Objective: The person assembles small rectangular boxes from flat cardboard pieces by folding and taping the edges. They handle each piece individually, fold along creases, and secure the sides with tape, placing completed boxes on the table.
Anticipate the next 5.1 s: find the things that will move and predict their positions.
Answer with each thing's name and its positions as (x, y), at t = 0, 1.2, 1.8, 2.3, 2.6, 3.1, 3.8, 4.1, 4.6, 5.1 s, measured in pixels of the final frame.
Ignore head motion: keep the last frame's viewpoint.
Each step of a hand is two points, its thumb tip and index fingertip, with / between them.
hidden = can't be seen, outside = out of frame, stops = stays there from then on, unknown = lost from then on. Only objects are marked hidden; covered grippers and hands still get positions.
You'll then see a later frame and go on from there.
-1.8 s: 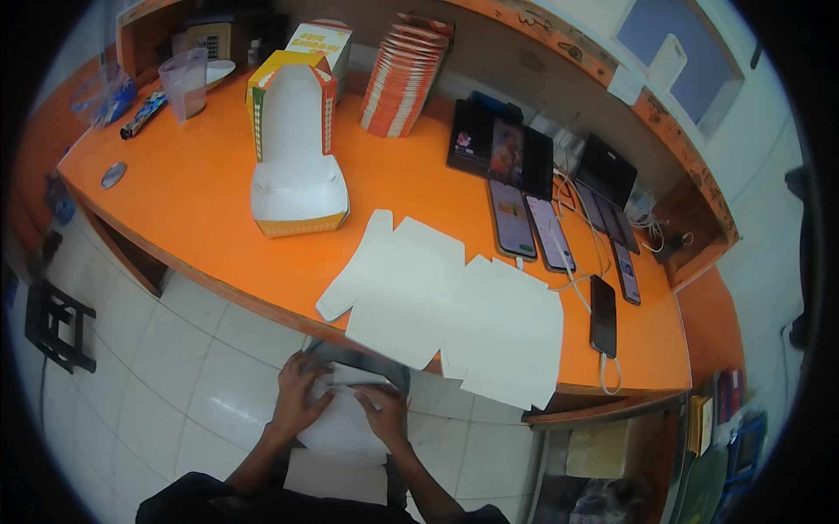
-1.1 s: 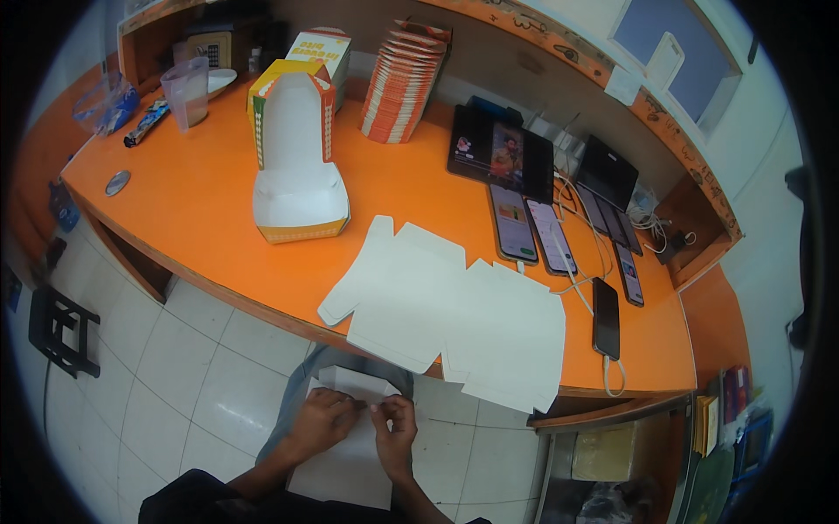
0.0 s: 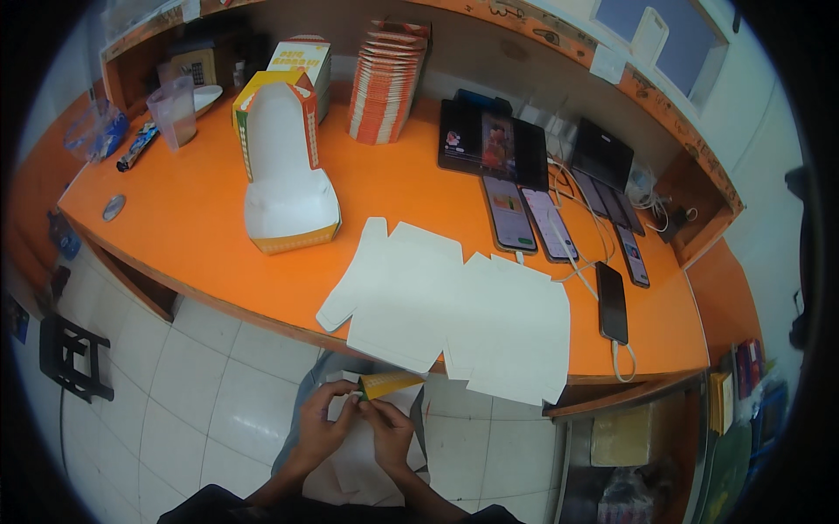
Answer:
printed cardboard food box blank: (367, 432) (376, 434) (393, 438) (384, 419) (400, 418) (402, 416) (391, 419) (396, 421) (402, 413) (409, 410)
left hand: (354, 398)/(351, 386) (381, 409)/(374, 383) (351, 379)/(349, 372) (356, 374)/(353, 376) (343, 387)/(335, 373) (342, 401)/(337, 381) (354, 435)/(349, 408) (351, 438)/(341, 414) (358, 460)/(353, 424) (338, 431)/(340, 404)
right hand: (363, 406)/(364, 398) (383, 399)/(383, 392) (369, 387)/(365, 377) (428, 386)/(455, 374) (476, 394)/(485, 388) (481, 351)/(477, 349) (412, 380)/(419, 368) (416, 387)/(422, 378) (475, 346)/(486, 341) (469, 365)/(475, 357)

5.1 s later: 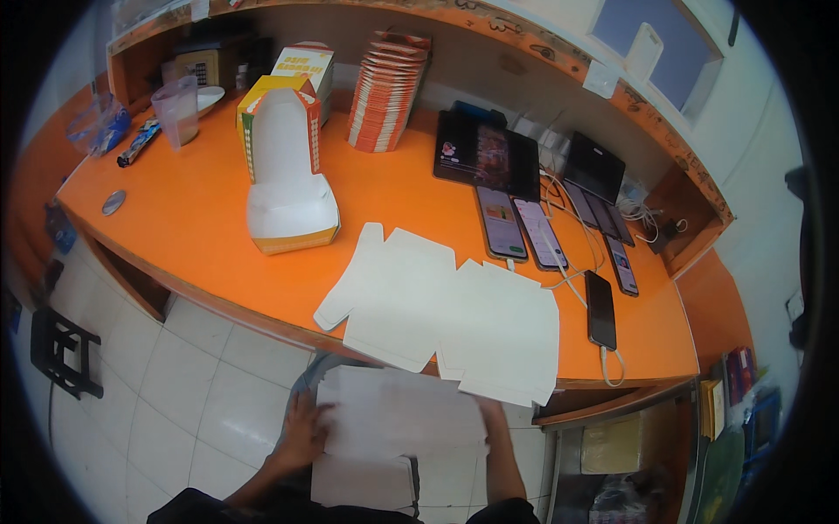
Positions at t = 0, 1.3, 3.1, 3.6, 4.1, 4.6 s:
printed cardboard food box blank: (400, 414) (339, 430) (342, 424) (345, 424) (365, 412) (365, 419)
left hand: (329, 433)/(331, 407) (374, 402)/(374, 394) (339, 391)/(327, 364) (329, 393)/(319, 378) (336, 396)/(335, 403) (336, 405)/(337, 401)
right hand: (460, 371)/(466, 363) (391, 399)/(392, 398) (412, 400)/(410, 381) (407, 392)/(412, 379) (329, 425)/(341, 398) (346, 414)/(347, 405)

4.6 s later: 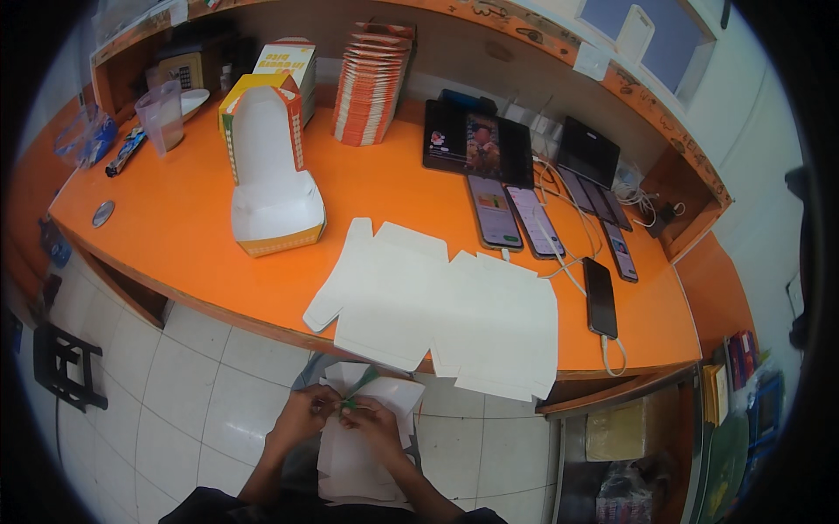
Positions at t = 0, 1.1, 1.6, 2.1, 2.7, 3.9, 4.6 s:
printed cardboard food box blank: (364, 417) (365, 418) (365, 416) (364, 404) (363, 397) (375, 399) (377, 399)
left hand: (335, 405)/(335, 400) (342, 423)/(341, 417) (344, 419)/(336, 406) (320, 395)/(319, 388) (327, 398)/(318, 396) (342, 419)/(335, 417) (344, 421)/(345, 415)
right hand: (345, 413)/(346, 403) (349, 414)/(348, 409) (348, 410)/(351, 404) (313, 463)/(322, 415) (337, 427)/(337, 421) (348, 426)/(348, 408) (353, 417)/(350, 411)

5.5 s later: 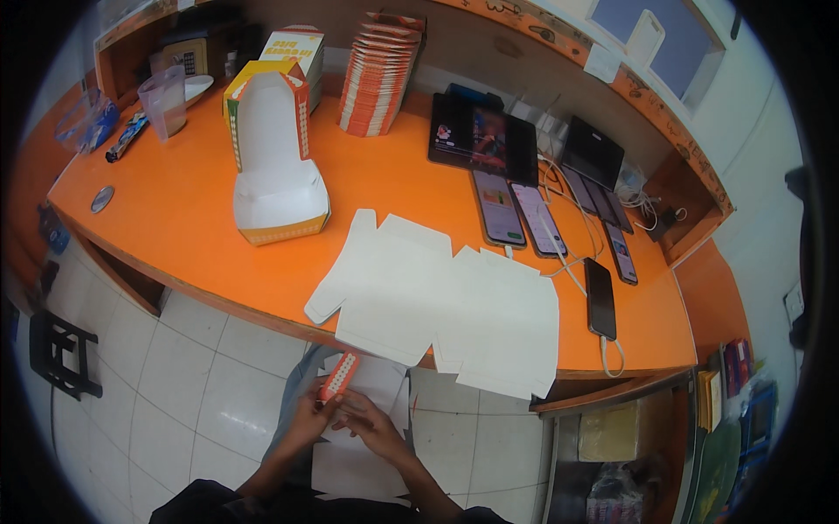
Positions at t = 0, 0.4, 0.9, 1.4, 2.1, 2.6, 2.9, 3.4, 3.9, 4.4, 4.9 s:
printed cardboard food box blank: (361, 388) (346, 384) (360, 389) (357, 386) (340, 384) (340, 385) (338, 384) (332, 379) (340, 379) stops
left hand: (341, 398)/(336, 383) (320, 383)/(310, 368) (341, 401)/(331, 377) (362, 418)/(358, 416) (363, 413)/(360, 410) (364, 419)/(362, 411) (362, 419)/(360, 410) (359, 416)/(360, 408) (352, 416)/(358, 414) (350, 413)/(353, 413) (359, 419)/(355, 411)
right hand: (346, 417)/(347, 389) (382, 406)/(384, 400) (386, 405)/(381, 406) (377, 412)/(376, 415) (370, 414)/(372, 415) (371, 411)/(369, 412) (368, 412)/(366, 413) (368, 414)/(367, 416) (356, 417)/(356, 403) stops

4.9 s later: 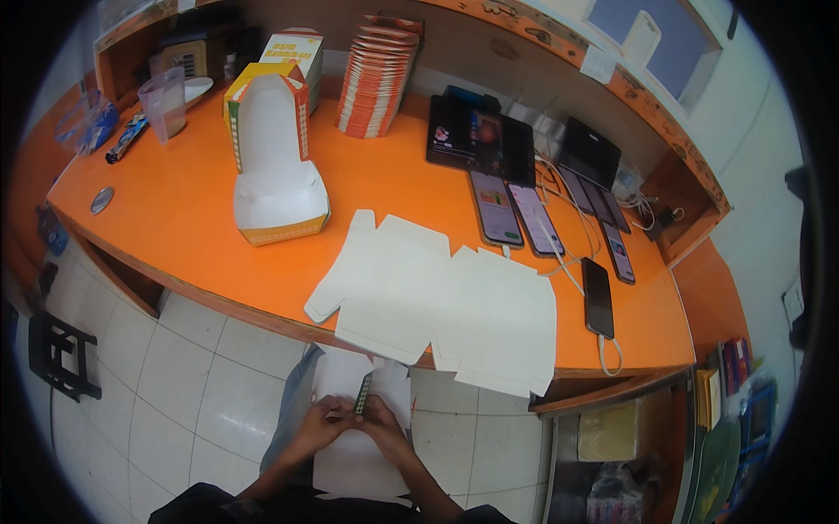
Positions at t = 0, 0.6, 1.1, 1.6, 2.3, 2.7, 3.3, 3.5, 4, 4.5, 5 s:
printed cardboard food box blank: (343, 380) (334, 388) (345, 397) (309, 421) (323, 405) (323, 413) (319, 414) (319, 412) (306, 414) (311, 403) (320, 441)
left hand: (359, 419)/(355, 411) (369, 436)/(364, 424) (370, 459)/(365, 438) (357, 403)/(336, 388) (364, 432)/(355, 400) (362, 429)/(352, 406) (352, 412)/(342, 406) (352, 406)/(344, 398) (328, 410)/(325, 401) (330, 400)/(333, 383) (317, 392)/(317, 374)
right hand: (353, 418)/(355, 398) (364, 415)/(364, 392) (372, 397)/(380, 382) (349, 420)/(350, 415) (361, 409)/(361, 405) (366, 406)/(365, 404) (352, 413)/(353, 408) (353, 405)/(354, 401) (335, 416)/(333, 403) (332, 408)/(346, 381) (347, 424)/(354, 411)

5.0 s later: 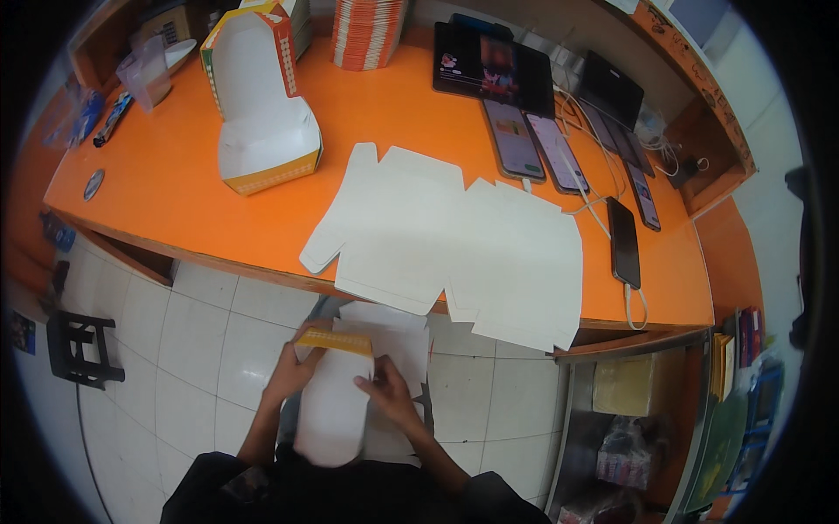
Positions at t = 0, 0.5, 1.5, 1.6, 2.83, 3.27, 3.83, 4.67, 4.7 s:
printed cardboard food box blank: (333, 397) (359, 402) (367, 377) (358, 374) (359, 332) (368, 328) (368, 332) (365, 368) (361, 382)
left hand: (327, 345)/(326, 326) (337, 347)/(345, 336) (348, 350)/(343, 335) (334, 342)/(329, 328) (346, 342)/(345, 330) (358, 366)/(353, 324) (360, 364)/(360, 332) (339, 418)/(352, 392) (331, 432)/(347, 404)
right hand: (361, 377)/(368, 361) (373, 346)/(366, 329) (386, 334)/(400, 311) (370, 340)/(392, 309) (369, 358)/(375, 345) (378, 357)/(386, 331) (376, 369)/(380, 338) (399, 403)/(396, 395) (408, 419)/(403, 411)

